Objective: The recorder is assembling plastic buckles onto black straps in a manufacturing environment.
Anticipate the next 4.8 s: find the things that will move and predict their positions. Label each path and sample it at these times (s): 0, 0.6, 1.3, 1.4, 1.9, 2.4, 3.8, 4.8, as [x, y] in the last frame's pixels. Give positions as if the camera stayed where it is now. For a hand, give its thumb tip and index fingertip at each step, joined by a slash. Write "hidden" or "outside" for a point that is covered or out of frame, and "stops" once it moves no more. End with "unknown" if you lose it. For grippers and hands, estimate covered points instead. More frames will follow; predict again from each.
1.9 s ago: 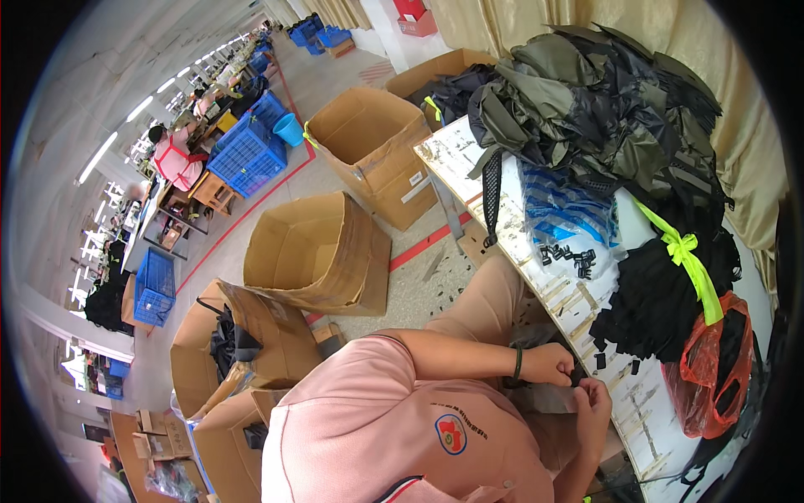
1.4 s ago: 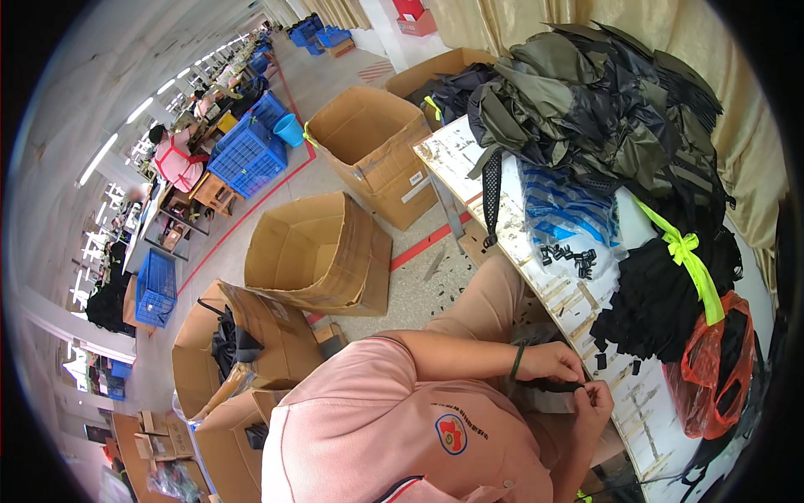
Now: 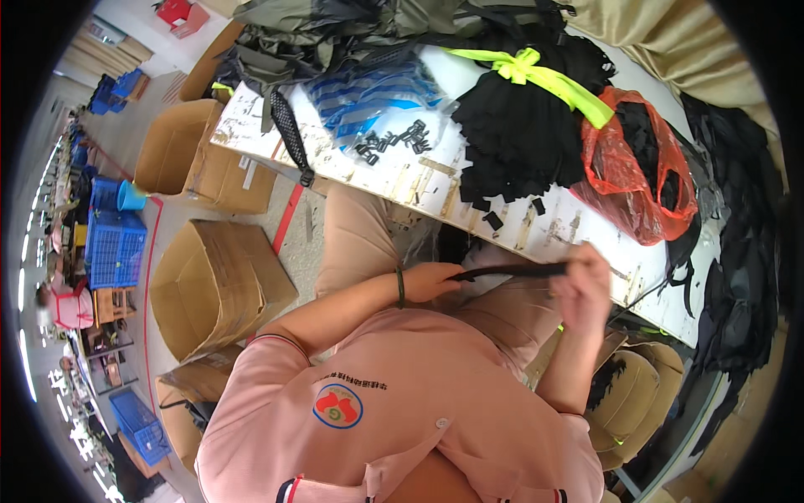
black webbing strap: [509, 269] [460, 268] hidden hidden hidden hidden hidden hidden
black webbing strap: hidden hidden [513, 259] [490, 256] [474, 258] [471, 267] [458, 274] [468, 290]
black plastic buckle: hidden hidden hidden hidden hidden [465, 245] [457, 261] [467, 257]
left hand: [461, 289]/[465, 279] [479, 254]/[484, 250] [438, 216]/[438, 213] [429, 155]/[429, 144] [432, 159]/[433, 153] [468, 261]/[484, 242] [455, 250]/[460, 257] [457, 269]/[458, 263]
right hand: [571, 257]/[567, 260] [520, 226]/[528, 228] [547, 213]/[545, 206] [495, 235]/[499, 232] [476, 252]/[483, 250] [474, 250]/[477, 252] [471, 268]/[472, 261] [470, 263]/[470, 268]

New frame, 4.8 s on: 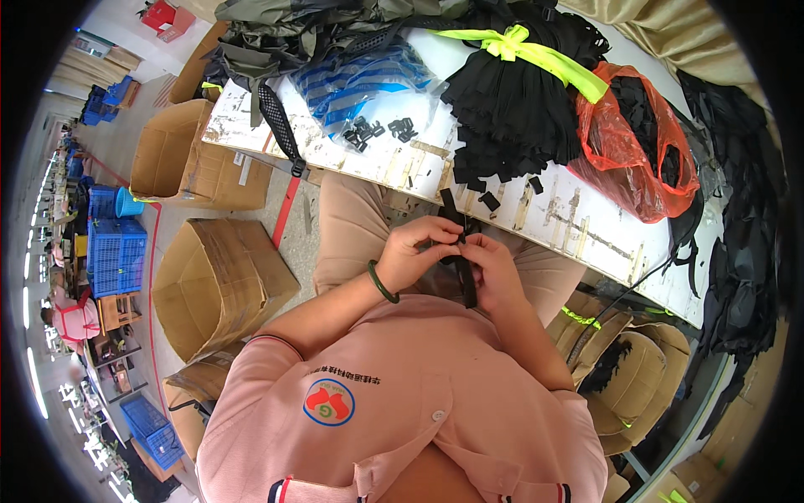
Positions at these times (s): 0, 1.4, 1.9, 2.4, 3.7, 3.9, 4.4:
black webbing strap: [464, 272] [415, 290] [417, 296] [413, 297] [457, 222] [458, 225] [473, 268]
small black fabric loop: [490, 201] [492, 201] [464, 245] [456, 250] [473, 218] [476, 220] [470, 224]
left hand: [452, 251]/[452, 244] [459, 243]/[463, 245] [458, 249]/[461, 250] [456, 253]/[459, 252] [466, 227]/[464, 217] [467, 229]/[463, 219] [465, 276]/[467, 273]
right hand: [465, 244]/[465, 249] [492, 209]/[499, 199] [480, 250]/[476, 241] [470, 254]/[467, 247] [476, 229]/[473, 223] [481, 225]/[474, 224] [481, 264]/[482, 254]

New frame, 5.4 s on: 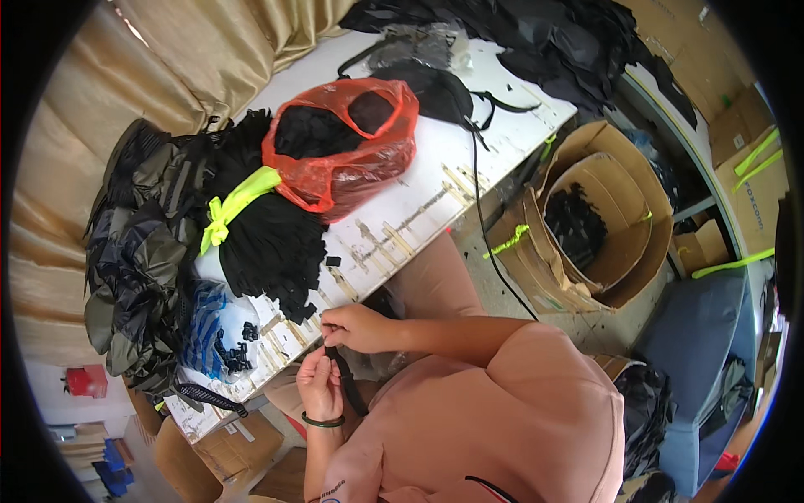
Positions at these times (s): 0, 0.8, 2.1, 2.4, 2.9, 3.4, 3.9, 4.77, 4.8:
black webbing strap: [347, 380] [346, 347] hidden hidden hidden hidden hidden hidden hidden
black webbing strap: hidden hidden [319, 322] [342, 314] [347, 321] [346, 314] [349, 315] [335, 348] [335, 348]
left hand: [325, 358]/[325, 348] [352, 354]/[353, 349] [329, 327]/[339, 320] [377, 356]/[380, 362] [211, 372]/[212, 367] [232, 322]/[231, 331] [244, 321]/[238, 321] [283, 333]/[273, 328] [283, 332]/[274, 327]
right hand: [331, 345]/[334, 338] [349, 338]/[356, 331] [336, 319]/[333, 314] [306, 268]/[308, 268] [342, 318]/[346, 315] [343, 315]/[349, 310] [342, 318]/[348, 311] [333, 348]/[337, 340] [333, 348]/[338, 340]

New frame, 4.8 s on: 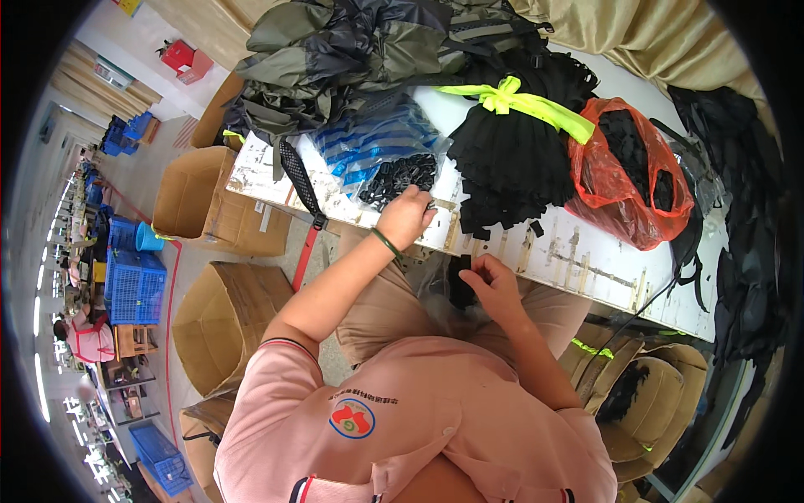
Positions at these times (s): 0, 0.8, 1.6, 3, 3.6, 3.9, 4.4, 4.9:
black webbing strap: [465, 277] [470, 281] [480, 295] [466, 308] [460, 301] [455, 316] [427, 329] [426, 326]
small black fabric loop: [536, 228] [536, 228] [536, 228] [536, 228] [536, 228] [536, 228] [538, 231] [525, 254]
black plastic buckle: [430, 205] [470, 258] [476, 264] [468, 280] [476, 273] [475, 275] hidden hidden
left hand: [433, 214]/[430, 202] [465, 260]/[473, 250] [468, 273]/[466, 266] [460, 291]/[459, 284] [460, 307]/[463, 299] [461, 288]/[471, 293] [469, 293]/[469, 291] [463, 285]/[467, 290]
right hand: [464, 276]/[472, 274] [476, 267]/[477, 273] [486, 271]/[487, 275] [470, 289]/[472, 291] [488, 276]/[492, 278] [484, 276]/[488, 278] [537, 237]/[551, 233] [526, 259]/[532, 255]

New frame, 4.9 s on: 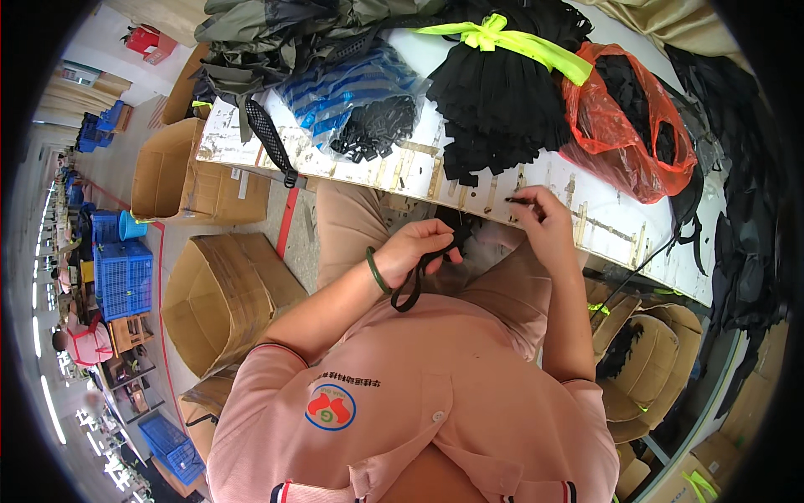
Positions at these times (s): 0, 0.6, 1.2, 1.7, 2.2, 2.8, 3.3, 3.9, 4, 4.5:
black webbing strap: [412, 283] [406, 295] [408, 290] [440, 262] [445, 240] [446, 234] [451, 246] [431, 262] [432, 262] [449, 253]
small black fabric loop: [519, 201] [463, 245] [455, 245] [461, 214] [462, 215] [466, 211] [475, 214] hidden hidden hidden
left hand: [450, 237]/[456, 242] [459, 254]/[462, 251] [451, 247]/[455, 243] [453, 222]/[458, 214] [455, 222]/[459, 212] [456, 220]/[454, 208] [463, 223]/[468, 215] [459, 252]/[448, 247] [460, 245]/[450, 243] [461, 230]/[470, 224]
right hand: [520, 207]/[526, 203] [478, 249]/[474, 243] [466, 253]/[461, 243] [467, 237]/[468, 228] [466, 232]/[468, 228] [470, 223]/[470, 217] [492, 216]/[491, 220] [480, 252]/[488, 239] [477, 246]/[482, 236] [474, 241]/[477, 235]

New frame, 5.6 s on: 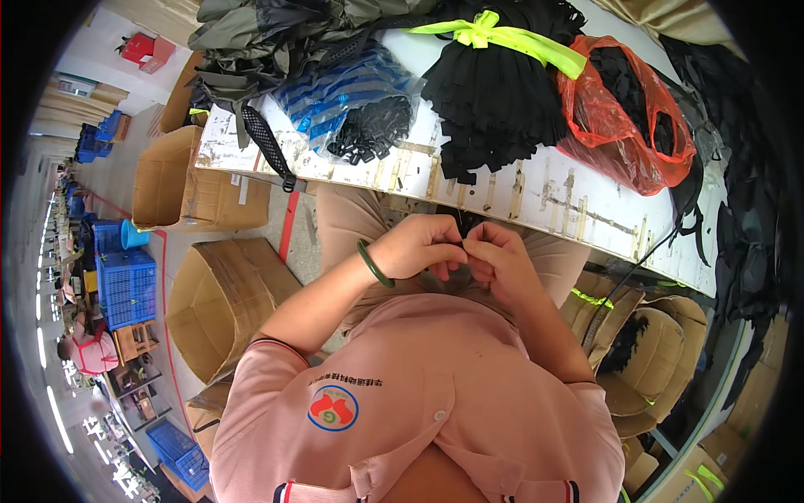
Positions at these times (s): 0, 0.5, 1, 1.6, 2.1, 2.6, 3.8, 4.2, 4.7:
black webbing strap: [459, 248] [453, 266] [452, 262] [460, 258] [474, 241] [530, 225] hidden hidden hidden
left hand: [462, 255]/[457, 252] [447, 275]/[437, 279] [454, 265]/[450, 272] [457, 273]/[448, 274] [469, 256]/[464, 256] [456, 255]/[457, 256] [508, 182]/[512, 179] [525, 162]/[523, 159] [514, 184]/[505, 184]
right hand: [471, 242]/[474, 245] [467, 256]/[473, 261] [469, 258]/[466, 257] [483, 261]/[486, 253] [497, 230]/[494, 237] [595, 193]/[585, 196] [544, 161]/[548, 162] [532, 171]/[539, 164] [528, 169]/[524, 169]

